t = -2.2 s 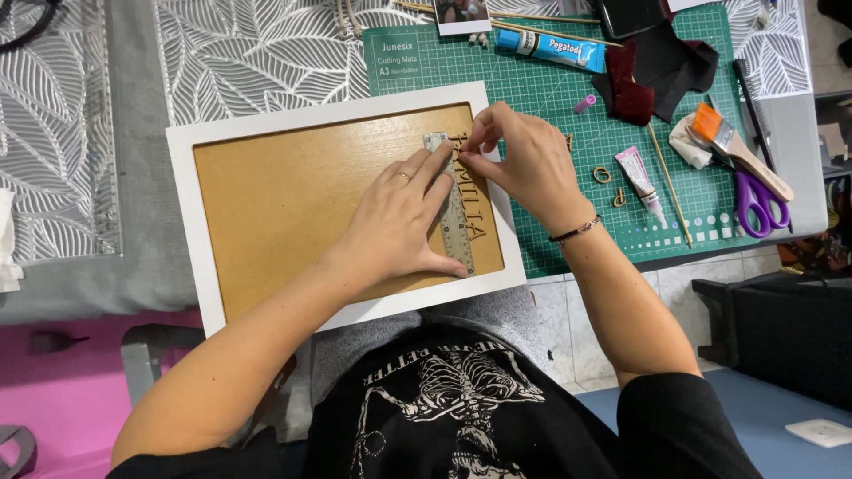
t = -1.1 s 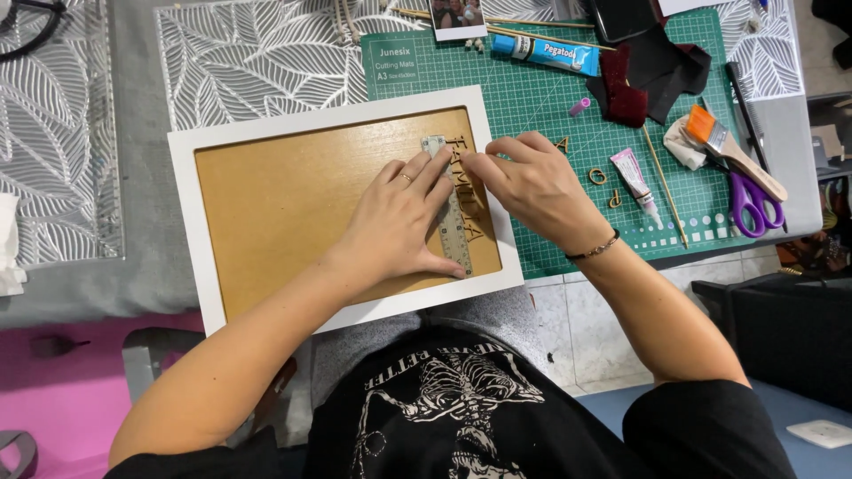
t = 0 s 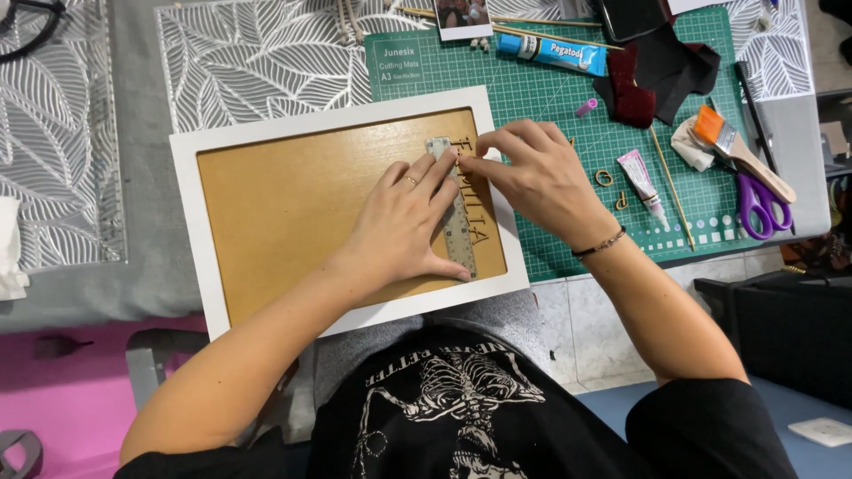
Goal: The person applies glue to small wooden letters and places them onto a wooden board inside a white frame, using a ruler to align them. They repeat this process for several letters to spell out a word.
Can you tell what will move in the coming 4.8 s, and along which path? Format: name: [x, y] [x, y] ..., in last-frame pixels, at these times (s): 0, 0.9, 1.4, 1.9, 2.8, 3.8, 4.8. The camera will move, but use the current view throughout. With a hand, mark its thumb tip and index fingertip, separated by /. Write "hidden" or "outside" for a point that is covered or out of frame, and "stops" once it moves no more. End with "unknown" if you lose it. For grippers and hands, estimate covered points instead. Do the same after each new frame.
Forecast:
small wooden letter M: [466, 180] [466, 180] [466, 180] [466, 180] [466, 180] [514, 167] [546, 293]
left hand: [472, 289]/[450, 188] [470, 289]/[449, 187] [469, 289]/[449, 189] [472, 290]/[450, 190] [474, 290]/[449, 189] [491, 281]/[448, 180] [534, 313]/[551, 278]
right hand: [474, 175]/[472, 162] [490, 162]/[479, 159] [489, 166]/[475, 159] [487, 162]/[489, 156] [488, 168]/[496, 153] [524, 163]/[545, 160] [538, 292]/[513, 265]

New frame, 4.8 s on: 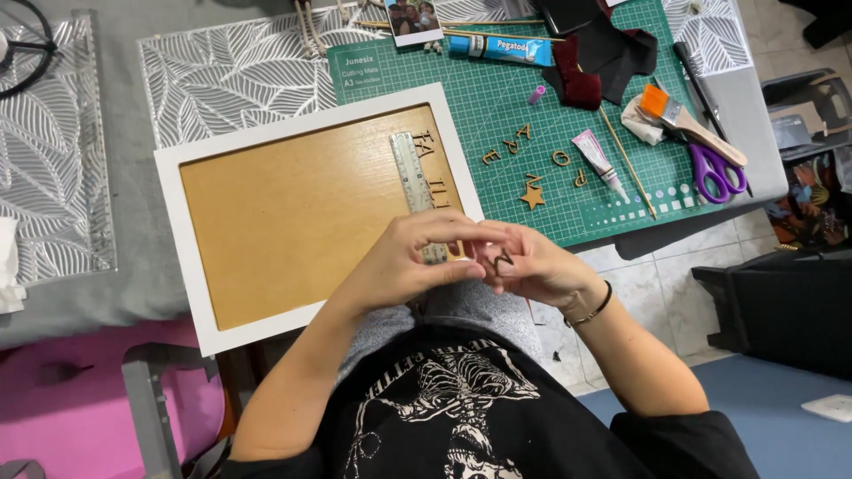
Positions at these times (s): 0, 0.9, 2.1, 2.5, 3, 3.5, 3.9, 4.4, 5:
small wooden letter M: [502, 262] [472, 258] [494, 274] [494, 275] [493, 275] [494, 274] [494, 275] [490, 269] [483, 264]
small pink glue tube: [598, 161] [594, 156] [584, 264] [583, 269] [582, 270] [583, 269] [584, 271] [611, 239] [593, 238]
left hand: [484, 275]/[497, 240] [486, 272]/[483, 237] [496, 287]/[491, 257] [496, 289]/[490, 258] [496, 290]/[489, 259] [496, 290]/[488, 259] [496, 289]/[488, 258] [490, 284]/[482, 253] [485, 281]/[476, 252]
right hand: [496, 262]/[475, 243] [599, 173]/[606, 159] [576, 268]/[592, 252] [570, 273]/[590, 256] [569, 277]/[588, 260] [570, 274]/[591, 257] [572, 274]/[597, 260] [615, 242]/[648, 212] [641, 228]/[624, 222]

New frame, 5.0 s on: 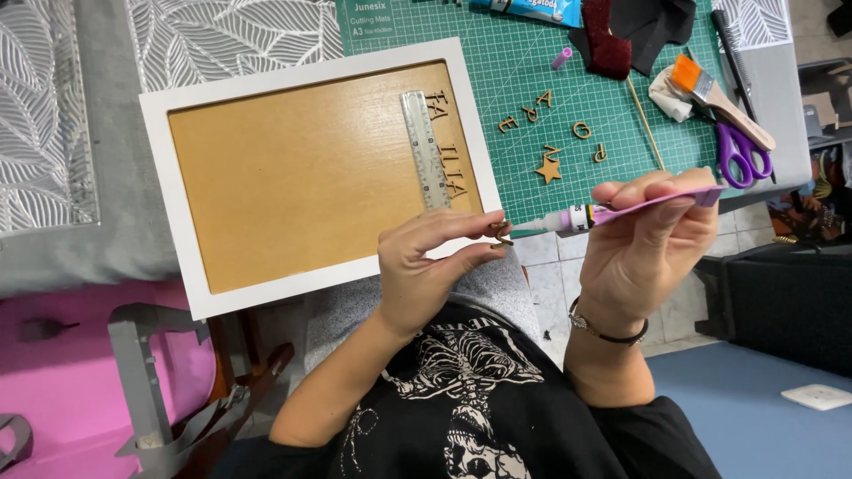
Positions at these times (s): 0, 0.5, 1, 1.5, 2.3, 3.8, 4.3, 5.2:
small pink glue tube: [620, 210] [611, 208] [631, 183] [617, 200] [608, 206] [613, 211] [613, 223] [611, 242]
right hand: [679, 201]/[658, 194] [668, 196]/[646, 193] [665, 163]/[662, 140] [641, 197]/[625, 191] [624, 202]/[609, 198] [631, 209]/[615, 205] [625, 227]/[612, 213] [617, 246]/[600, 228]

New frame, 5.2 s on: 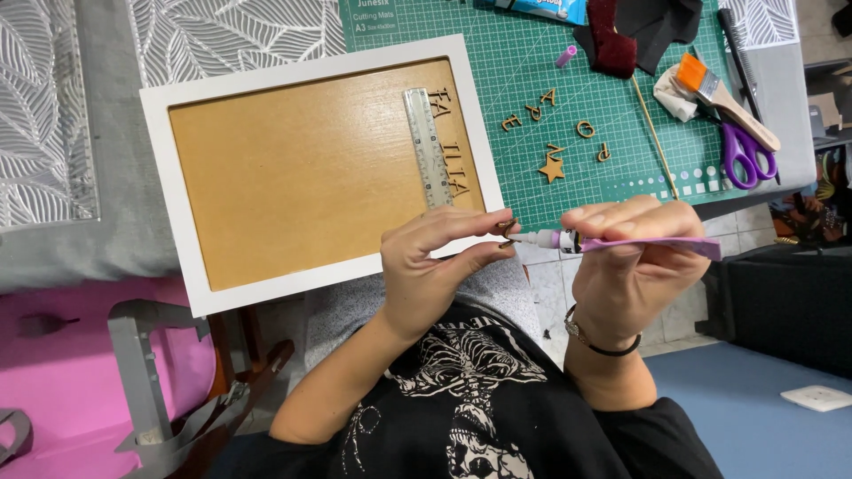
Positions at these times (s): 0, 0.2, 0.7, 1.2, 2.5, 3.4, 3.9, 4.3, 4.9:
small wooden letter M: [506, 232] [504, 231] [506, 230] [508, 231] [508, 242] [507, 242] [494, 231] [492, 211] [496, 210]
small pink glue tube: [615, 243] [615, 244] [617, 248] [624, 250] [615, 263] [621, 261] [712, 259] [650, 138] [630, 141]
left hand: [508, 250]/[503, 216] [506, 247]/[503, 216] [506, 247]/[502, 216] [507, 250]/[502, 219] [513, 260]/[501, 226] [511, 261]/[500, 227] [499, 250]/[490, 218] [495, 232]/[489, 196] [491, 221]/[494, 202]
right hand: [621, 247]/[604, 229] [621, 248]/[606, 231] [623, 252]/[611, 234] [632, 252]/[622, 235] [617, 263]/[607, 250] [629, 262]/[620, 246] [737, 269]/[722, 249] [657, 127]/[670, 112] [623, 160]/[647, 153]

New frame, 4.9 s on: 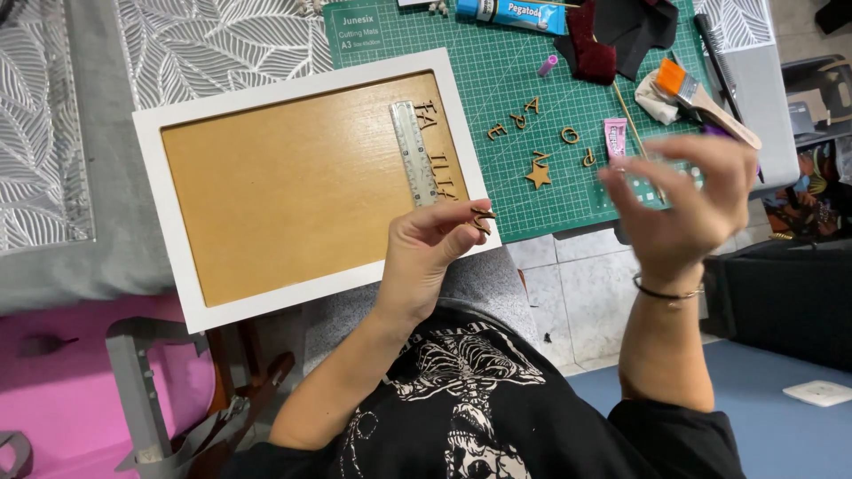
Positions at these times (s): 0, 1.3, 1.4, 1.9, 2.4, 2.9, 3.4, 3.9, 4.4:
small wooden letter M: [482, 220] [483, 213] [482, 213] [485, 200] [471, 131] [445, 133] [429, 139] stops
left hand: [477, 230]/[480, 212] [472, 224]/[481, 210] [472, 223]/[479, 211] [476, 217]/[487, 200] [385, 173]/[349, 163] [429, 228]/[416, 148] [426, 231]/[412, 149] stops
right hand: [602, 167]/[625, 160] [500, 216]/[496, 229] [502, 217]/[495, 225] [509, 200]/[501, 208] [477, 138]/[481, 129] [454, 135]/[460, 132] [439, 138]/[444, 134] stops

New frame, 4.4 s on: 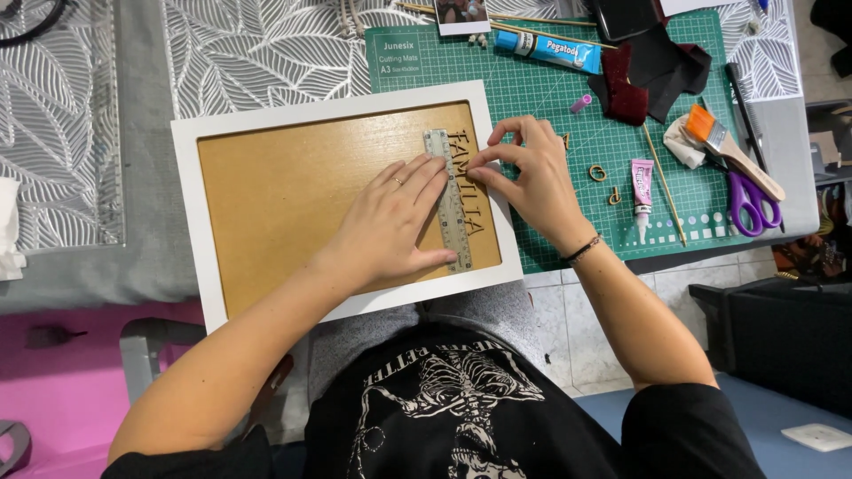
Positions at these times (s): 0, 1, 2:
left hand: [456, 265]/[446, 176] [459, 265]/[458, 167] [461, 262]/[457, 163]

